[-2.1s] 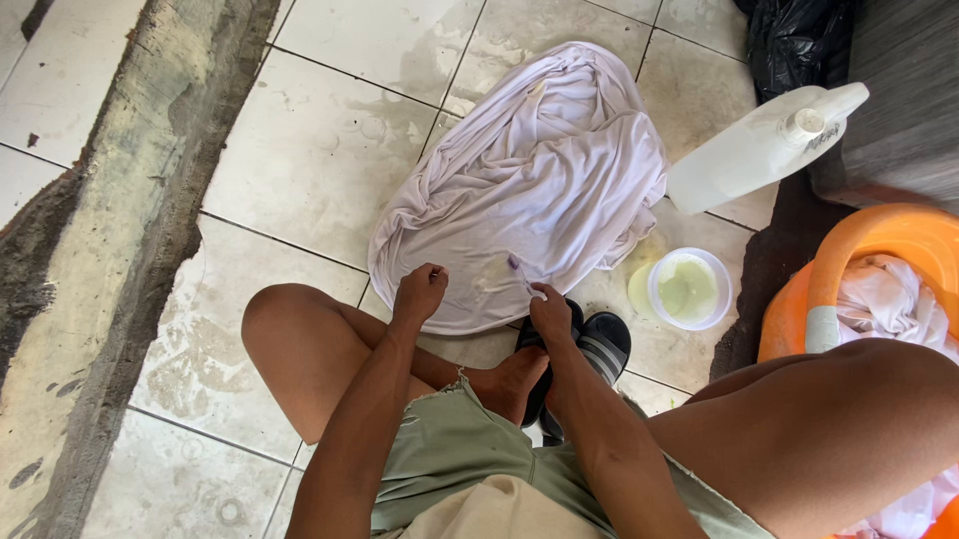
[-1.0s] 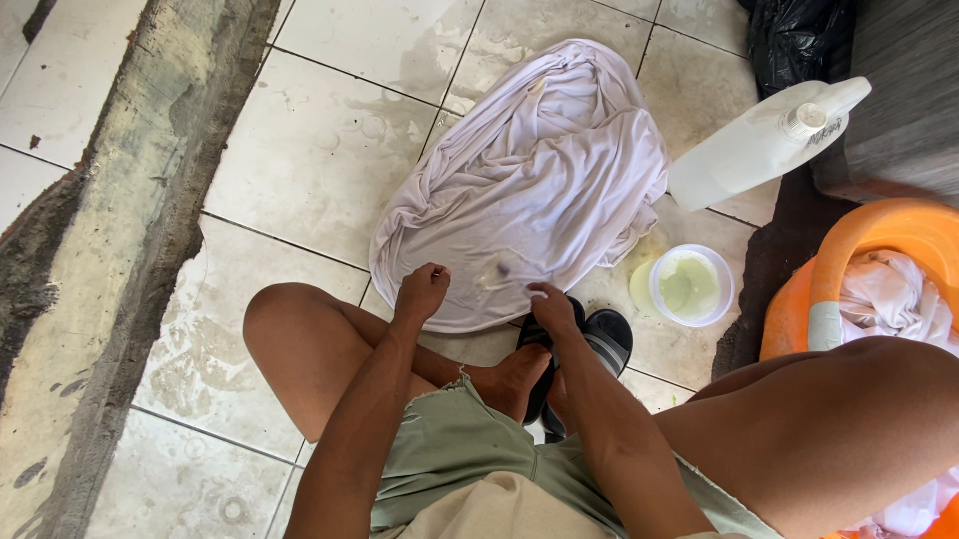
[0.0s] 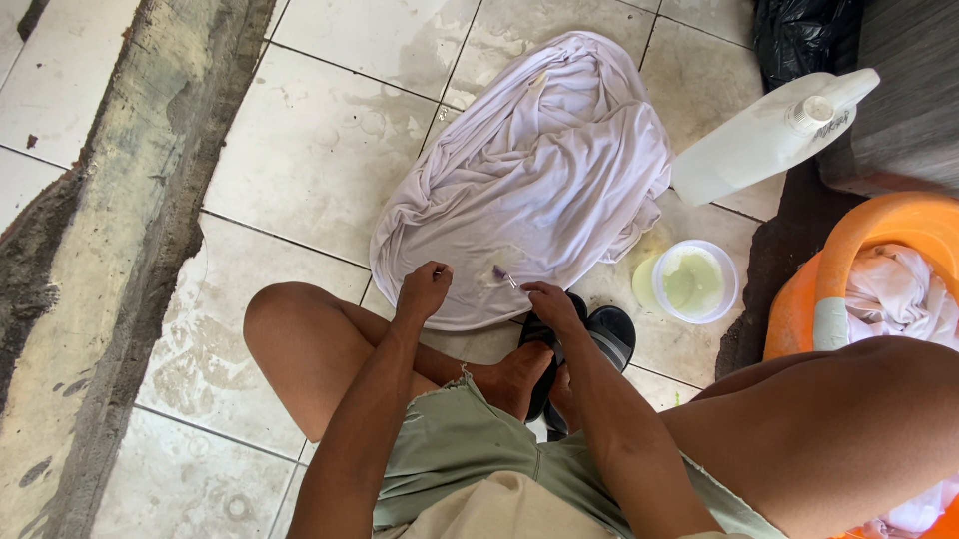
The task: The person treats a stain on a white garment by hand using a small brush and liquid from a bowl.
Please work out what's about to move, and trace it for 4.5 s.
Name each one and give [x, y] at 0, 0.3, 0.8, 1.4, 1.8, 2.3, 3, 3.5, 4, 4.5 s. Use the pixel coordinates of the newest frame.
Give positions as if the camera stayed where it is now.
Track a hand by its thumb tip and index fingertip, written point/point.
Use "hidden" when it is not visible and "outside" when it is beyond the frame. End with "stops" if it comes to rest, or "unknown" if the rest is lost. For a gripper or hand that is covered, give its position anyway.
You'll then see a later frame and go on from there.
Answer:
small purple and white toothbrush: [515, 284] [528, 278] [516, 286] [516, 284] [501, 292] [506, 291] [505, 281] [505, 275] [505, 270] [510, 266]
right hand: [532, 294]/[522, 284] [542, 289]/[533, 277] [531, 294]/[520, 283] [532, 294]/[520, 282] [494, 319]/[504, 290] [502, 315]/[510, 288] [499, 309]/[509, 279] [500, 289]/[507, 268] [494, 285]/[504, 265] [506, 280]/[509, 261]

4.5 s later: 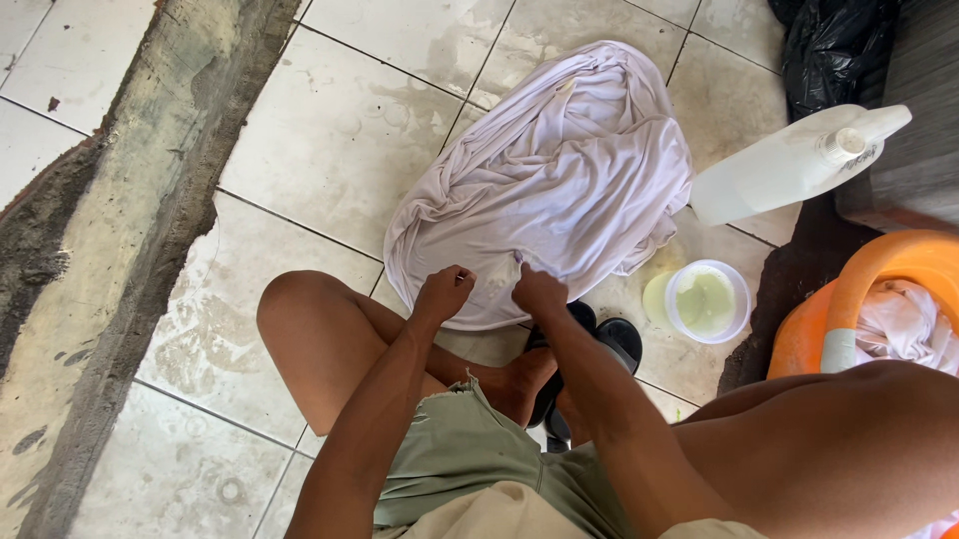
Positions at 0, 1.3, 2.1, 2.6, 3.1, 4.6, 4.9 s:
small purple and white toothbrush: [524, 271] [514, 299] [524, 281] [523, 281] [518, 289] [532, 287] [520, 291]
right hand: [520, 285]/[523, 266] [516, 324]/[516, 295] [516, 293]/[523, 272] [520, 293]/[524, 274] [512, 300]/[517, 282] [537, 299]/[536, 280] [524, 296]/[519, 283]

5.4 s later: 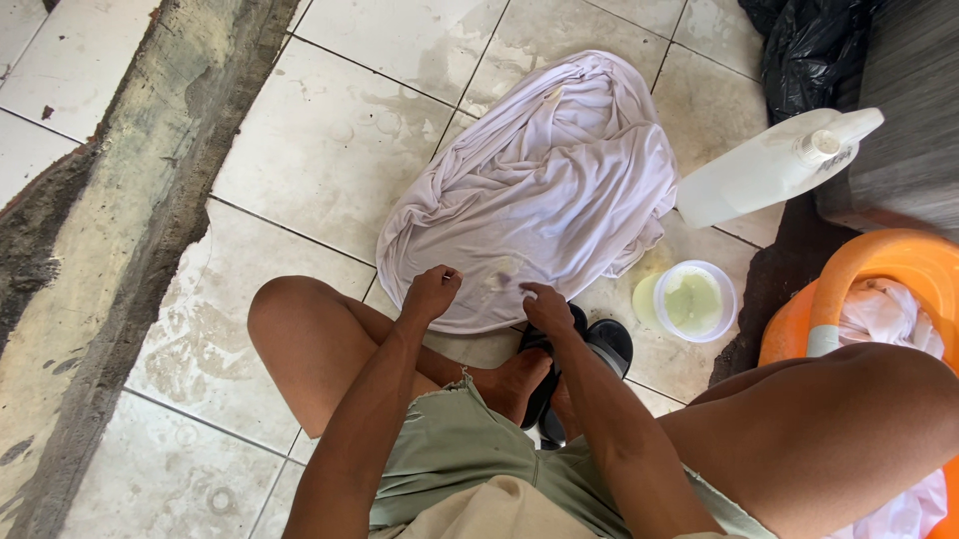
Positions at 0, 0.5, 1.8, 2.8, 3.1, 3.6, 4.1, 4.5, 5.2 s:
small purple and white toothbrush: [518, 290] [531, 284] [519, 287] [514, 292] [524, 285] [527, 283] [515, 285] [514, 287] [561, 274]
left hand: [459, 277]/[457, 277] [458, 276]/[458, 275] [460, 278]/[457, 279] [462, 278]/[458, 278] [460, 278]/[457, 278] [462, 277]/[459, 277] [461, 278]/[458, 277] [462, 280]/[459, 279] [478, 283]/[473, 283]
right hand: [529, 295]/[521, 280] [532, 292]/[533, 270] [524, 294]/[518, 280] [518, 293]/[510, 289] [528, 288]/[520, 278] [530, 287]/[525, 278] [523, 291]/[512, 286] [520, 287]/[513, 279] [562, 287]/[562, 271]

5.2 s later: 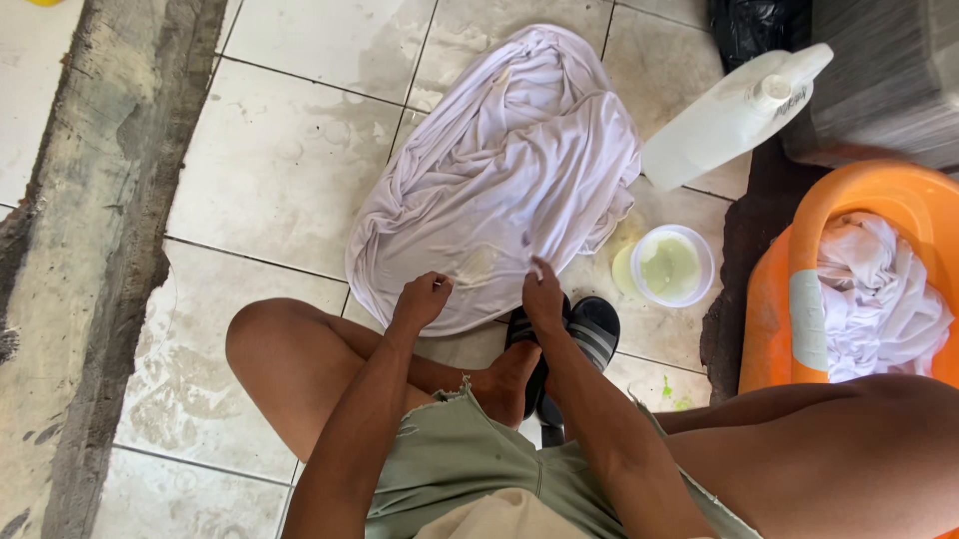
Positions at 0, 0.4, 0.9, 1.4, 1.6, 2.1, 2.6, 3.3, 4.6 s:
small purple and white toothbrush: [533, 260] [647, 273] [654, 275] [494, 285] [493, 285] [497, 285] [501, 280] [506, 271] [478, 274]
right hand: [536, 273]/[535, 257] [631, 284]/[646, 275] [629, 291]/[644, 286] [499, 295]/[499, 286] [501, 296]/[500, 282] [505, 296]/[503, 283] [507, 296]/[506, 281] [513, 289]/[510, 273] [477, 300]/[481, 273]

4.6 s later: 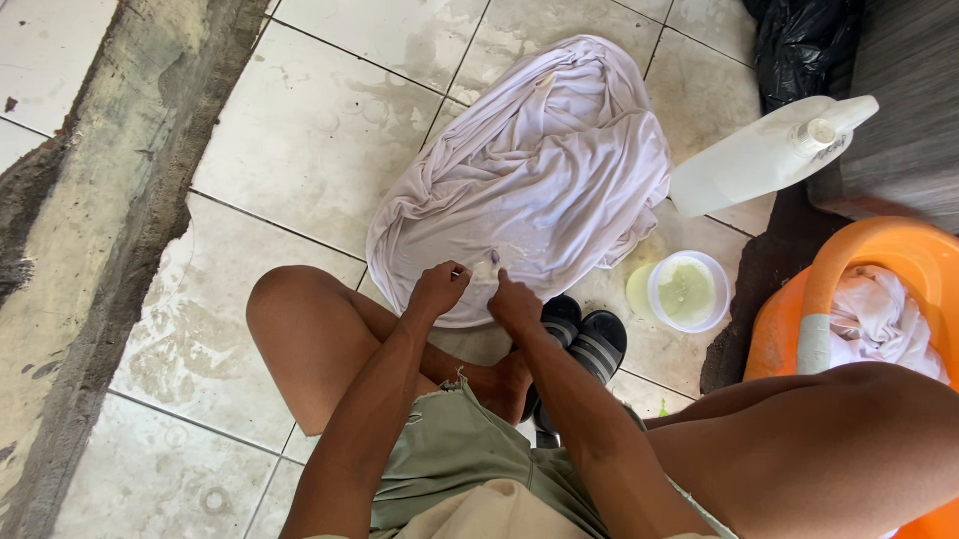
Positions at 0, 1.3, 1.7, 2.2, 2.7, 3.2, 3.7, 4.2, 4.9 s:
right hand: [496, 298]/[502, 272] [505, 313]/[511, 281] [504, 320]/[506, 288] [507, 318]/[508, 286] [501, 313]/[505, 281] [501, 301]/[509, 267] [507, 295]/[513, 265] [505, 298]/[514, 268] [499, 305]/[507, 276]

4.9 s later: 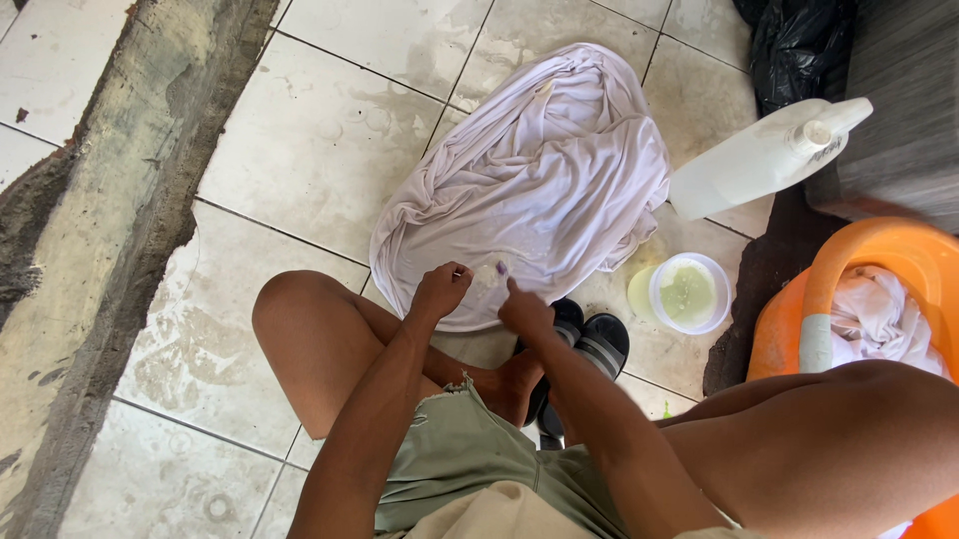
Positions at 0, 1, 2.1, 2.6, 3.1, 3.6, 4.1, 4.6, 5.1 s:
small purple and white toothbrush: [509, 283] [507, 280] [521, 274] [514, 287] [530, 272] [513, 285] [524, 273] [504, 296] [523, 277]
right hand: [502, 309]/[510, 280] [501, 307]/[510, 277] [525, 289]/[518, 268] [525, 294]/[515, 283] [535, 281]/[529, 267] [520, 290]/[510, 279] [530, 284]/[523, 270] [518, 304]/[510, 297] [525, 286]/[519, 272]

